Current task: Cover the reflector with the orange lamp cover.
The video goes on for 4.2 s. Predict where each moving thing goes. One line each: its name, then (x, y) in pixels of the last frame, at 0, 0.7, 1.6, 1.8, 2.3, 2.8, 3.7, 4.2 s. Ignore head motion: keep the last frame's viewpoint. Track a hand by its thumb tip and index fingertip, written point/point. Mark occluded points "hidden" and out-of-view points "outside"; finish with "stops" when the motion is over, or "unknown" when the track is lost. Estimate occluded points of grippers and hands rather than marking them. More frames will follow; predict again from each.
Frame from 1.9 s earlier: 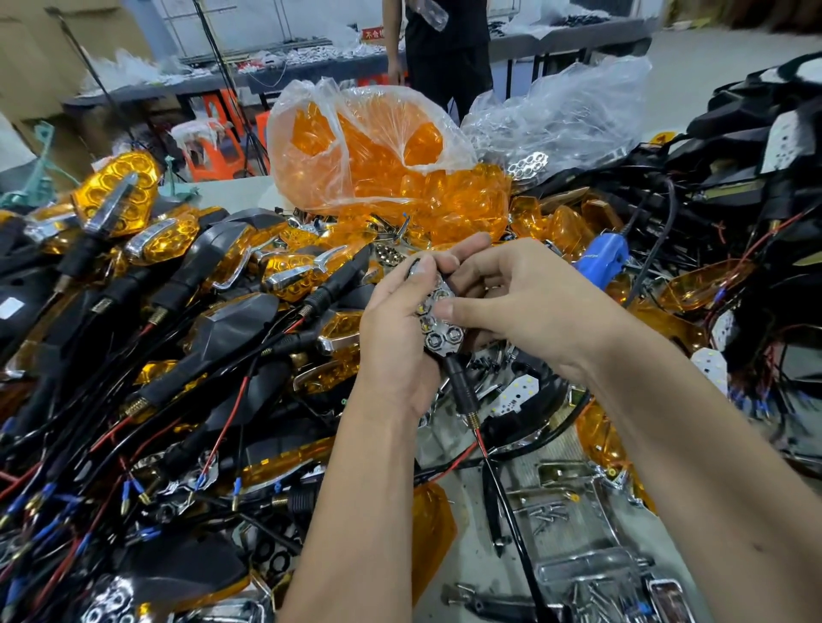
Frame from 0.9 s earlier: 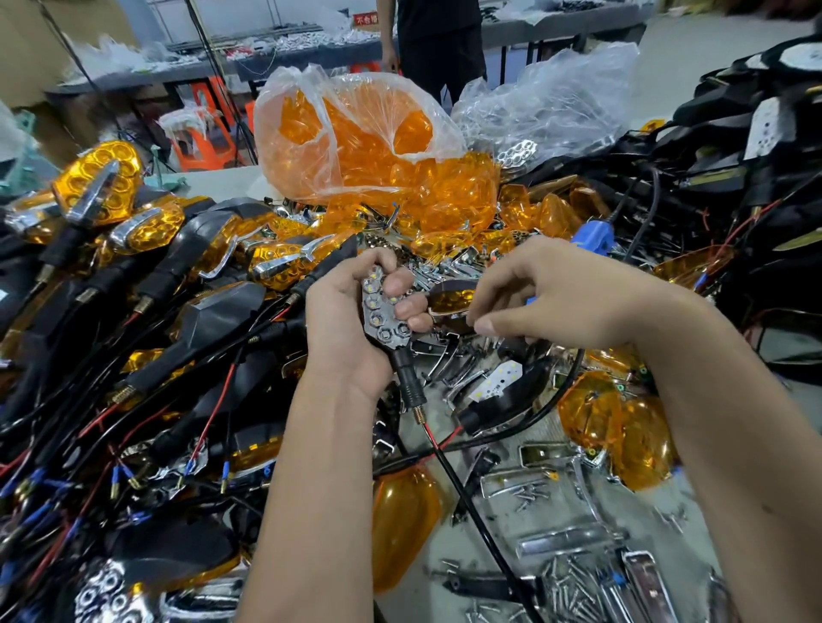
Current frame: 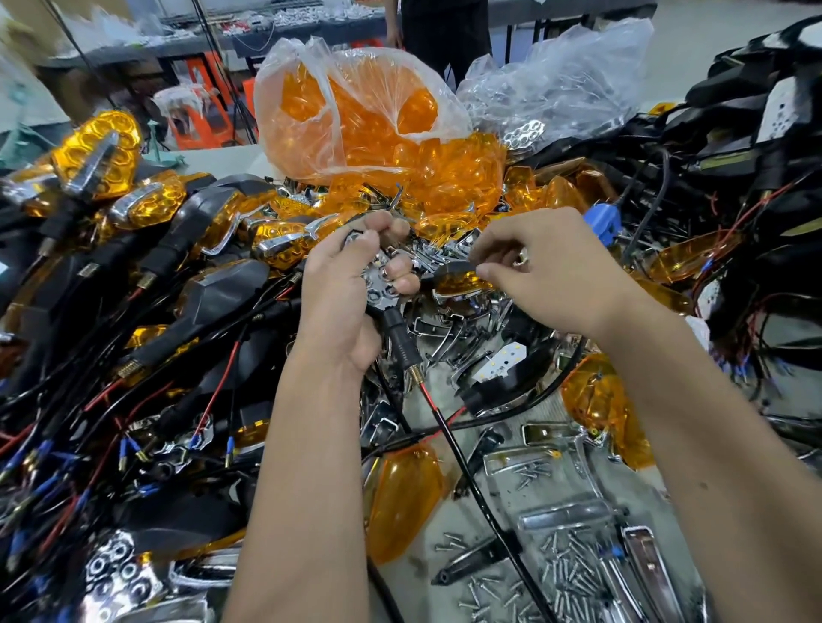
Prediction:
black turn signal housing with cable: (388, 312) (398, 314) (451, 331) (461, 325) (457, 332) (453, 334) (453, 328) (428, 320)
chrome multi-hole reflector: (376, 276) (388, 279) (445, 294) (455, 288) (452, 296) (448, 306) hidden hidden
orange lamp cover with chrome trim: (591, 390) (591, 390) (591, 390) (579, 397) (556, 206) (475, 279) (447, 279) (437, 282)
left hand: (381, 237)/(393, 227) (399, 228)/(401, 218) (455, 256)/(464, 250) (461, 246)/(472, 242) (456, 261)/(471, 256) (451, 271)/(466, 263) (428, 264)/(454, 254) (435, 259)/(459, 255)
right hand: (483, 266)/(471, 264) (585, 321)/(595, 314) (580, 415)/(569, 382) (572, 423)/(577, 399) (557, 140)/(551, 186) (481, 241)/(458, 258) (437, 272)/(432, 224) (426, 289)/(426, 241)

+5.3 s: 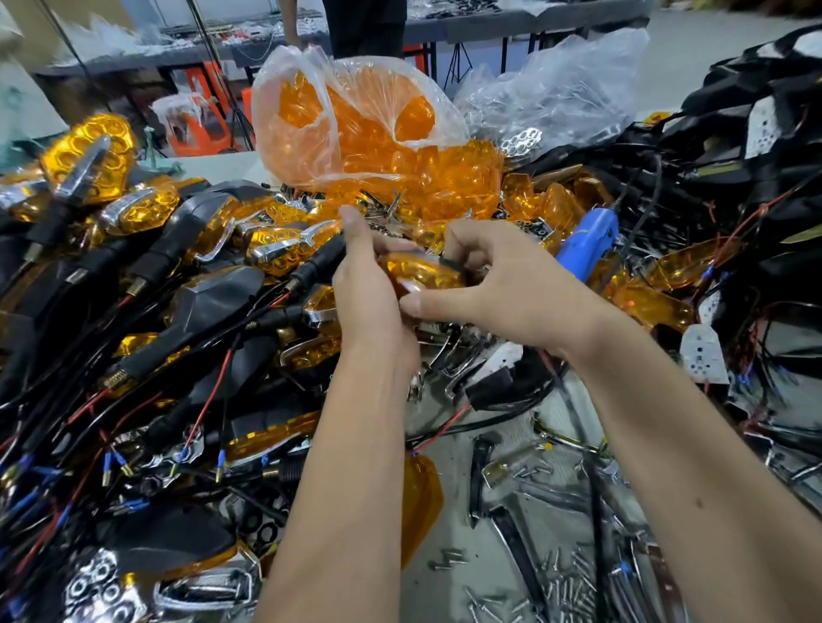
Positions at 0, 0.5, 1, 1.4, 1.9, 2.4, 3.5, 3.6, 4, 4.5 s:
black turn signal housing with cable: (430, 285) (443, 289) (443, 307) (447, 315) (430, 291) (430, 292) (410, 288) (411, 289) (420, 279) (415, 271)
orange lamp cover with chrome trim: (424, 272) (437, 301) (437, 280) (439, 288) (430, 269) (428, 270) (422, 319) (425, 318) (424, 288) (423, 250)
left hand: (351, 209)/(414, 247) (351, 211)/(393, 272) (337, 222)/(422, 267) (339, 226)/(402, 279) (330, 236)/(406, 269) (331, 212)/(394, 273) unknown
right hand: (403, 299)/(460, 285) (420, 331)/(469, 292) (456, 251)/(452, 298) (444, 250)/(457, 304) (437, 316)/(431, 285) (436, 313)/(445, 310) (439, 275)/(456, 276) (439, 278)/(456, 275) (426, 306)/(454, 267) (421, 293)/(451, 267)

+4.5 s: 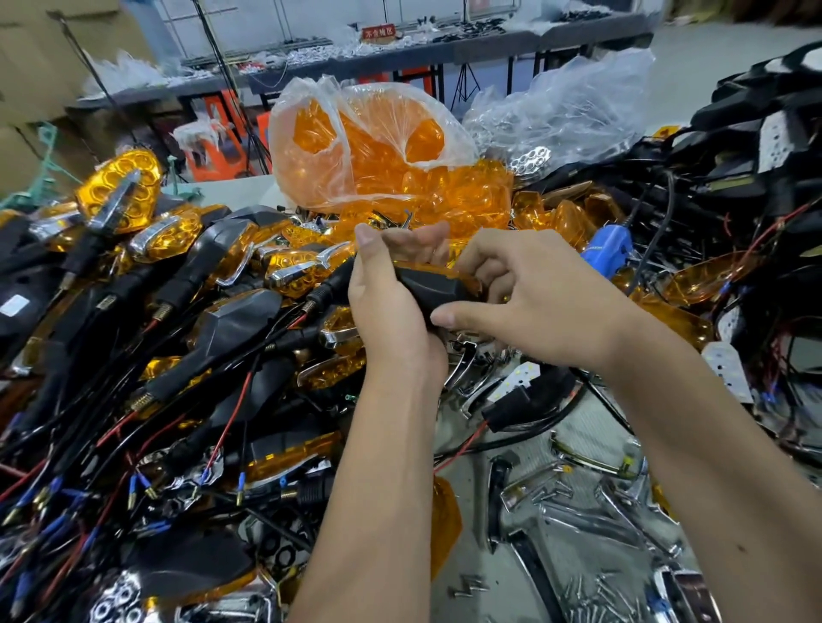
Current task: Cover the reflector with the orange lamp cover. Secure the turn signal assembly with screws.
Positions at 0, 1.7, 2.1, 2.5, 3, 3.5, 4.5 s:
black turn signal housing with cable: (429, 292) (405, 301) (414, 308) (433, 311) (458, 323) (476, 332) (481, 338)
small silver screw: hidden hidden hidden (474, 294) (459, 282) (471, 293) hidden
left hand: (361, 227)/(414, 252) (403, 242)/(399, 263) (417, 246)/(417, 265) (393, 228)/(457, 271) (446, 258)/(490, 298) (463, 264)/(508, 306) (484, 256)/(507, 311)
right hand: (436, 314)/(464, 287) (458, 569)/(442, 555) unknown

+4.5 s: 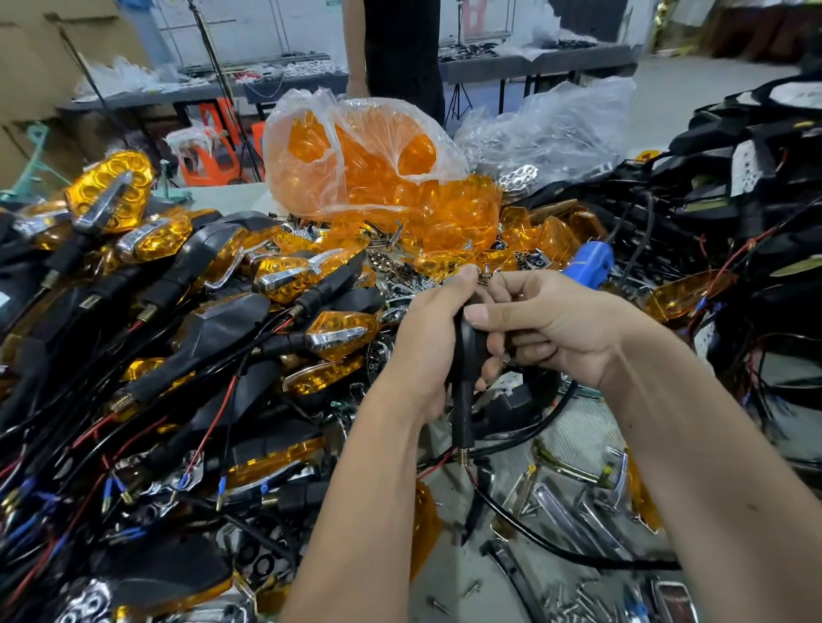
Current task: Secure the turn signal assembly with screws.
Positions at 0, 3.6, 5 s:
left hand: (471, 267)/(493, 321) (444, 290)/(480, 325) (446, 307)/(474, 327)

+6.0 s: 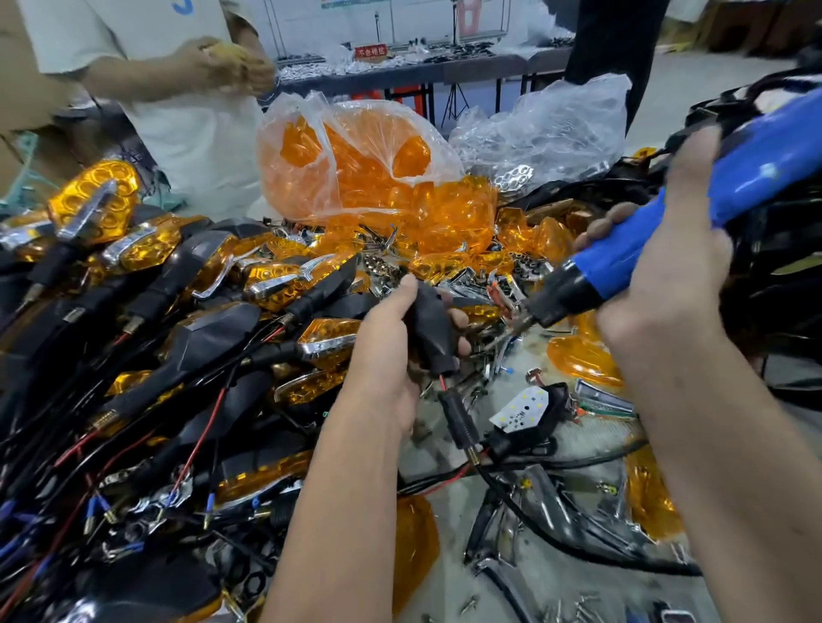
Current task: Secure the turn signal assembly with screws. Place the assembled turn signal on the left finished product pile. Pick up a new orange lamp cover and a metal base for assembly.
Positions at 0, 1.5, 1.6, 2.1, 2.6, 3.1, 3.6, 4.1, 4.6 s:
black turn signal housing with cable: (433, 329) (533, 242) (520, 236) (181, 223) (160, 253) (152, 265) stops
orange lamp cover with chrome trim: hidden (559, 222) (544, 213) (190, 189) (175, 227) stops
blue electric screwdriver: (681, 212) (540, 301) stops
plain orange lamp cover: (584, 356) (584, 356) (584, 356) (584, 356) (584, 356) (584, 356) (556, 293) (474, 319) (420, 305)
left hand: (410, 275)/(449, 302) (456, 279)/(466, 315) (442, 259)/(443, 306) (40, 260)/(58, 277) (108, 264)/(109, 245) (515, 342)/(539, 338) (519, 289)/(524, 307) (462, 310)/(460, 306) (406, 319)/(407, 283)
right hand: (673, 142)/(644, 196) (550, 181)/(535, 220) (540, 169)/(533, 211) (143, 146)/(184, 176) (204, 165)/(247, 198) (555, 337)/(563, 325) (525, 334)/(531, 281) (522, 305)/(525, 293) (475, 307)/(448, 280)

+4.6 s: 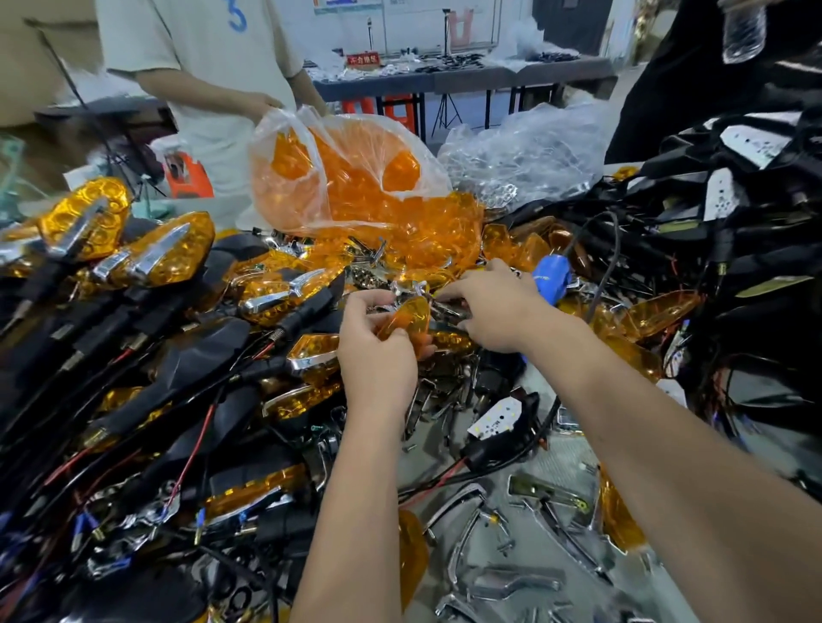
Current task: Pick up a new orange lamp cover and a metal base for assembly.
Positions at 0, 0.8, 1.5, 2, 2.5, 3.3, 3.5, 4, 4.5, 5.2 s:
plain orange lamp cover: (407, 321) (420, 324) (442, 320) (453, 317) (451, 317) (430, 294) (427, 293) (428, 294) (443, 298) (461, 340)
chrome trim strip: hidden (517, 327) (469, 335) (481, 327) (467, 330) (431, 301) (427, 299) (426, 298) (450, 315) (459, 314)
left hand: (393, 334)/(394, 299) (391, 293)/(428, 308) (431, 300)/(458, 293) (448, 315)/(476, 299) (447, 312)/(473, 291) (450, 309)/(430, 295) (445, 307)/(427, 289) (444, 307)/(429, 294) (440, 294)/(442, 304) (449, 322)/(465, 309)
right hand: (461, 321)/(435, 295) (475, 295)/(499, 300) (461, 315)/(463, 305) (466, 302)/(464, 302) (452, 301)/(473, 308) (444, 329)/(441, 315) (438, 327)/(439, 316) (438, 330)/(441, 316) (452, 331)/(453, 310) (462, 369)/(481, 361)

